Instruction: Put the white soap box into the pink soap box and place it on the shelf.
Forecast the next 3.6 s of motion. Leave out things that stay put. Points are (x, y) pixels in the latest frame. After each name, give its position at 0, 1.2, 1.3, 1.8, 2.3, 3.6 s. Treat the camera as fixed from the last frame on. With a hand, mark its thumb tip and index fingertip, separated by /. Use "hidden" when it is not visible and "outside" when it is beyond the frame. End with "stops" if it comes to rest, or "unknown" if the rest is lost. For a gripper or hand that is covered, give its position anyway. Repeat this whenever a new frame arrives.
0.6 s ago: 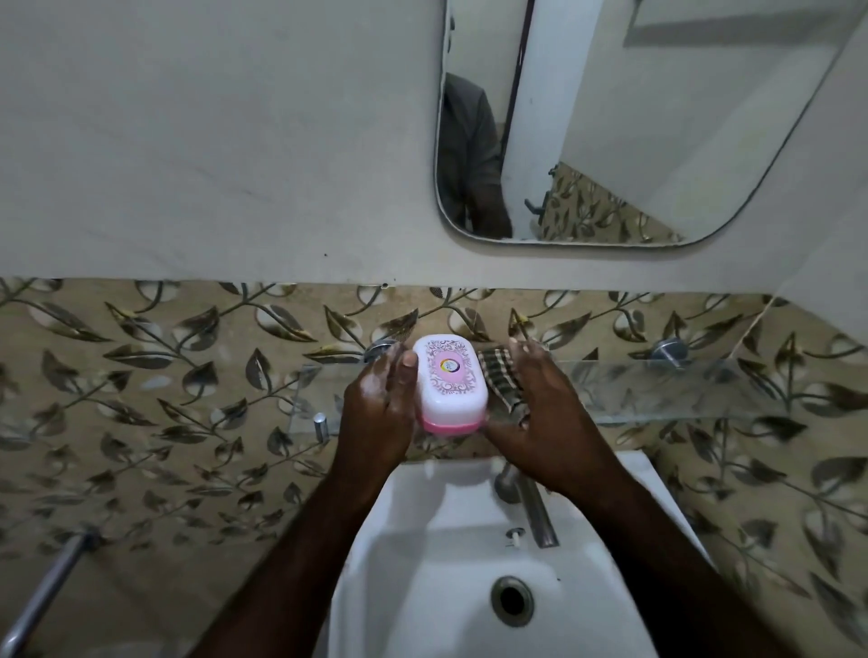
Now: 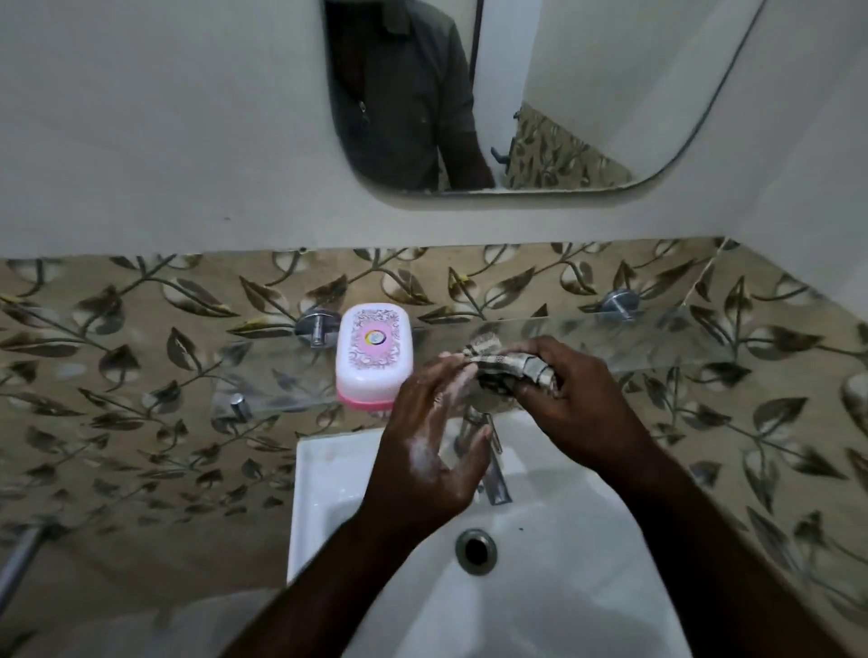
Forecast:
black-and-white checkered cloth: (509, 369) (601, 439) (595, 422) (580, 431) (589, 430) (592, 428)
left hand: (486, 422)/(471, 363) (581, 467)/(591, 429) (580, 452)/(580, 417) (569, 439)/(559, 433) (581, 454)/(575, 434) (594, 484)/(586, 453)
right hand: (518, 383)/(504, 354) (615, 449)/(619, 416) (616, 427)/(615, 405) (604, 458)/(599, 445) (611, 436)/(609, 428) (605, 476)/(601, 468)

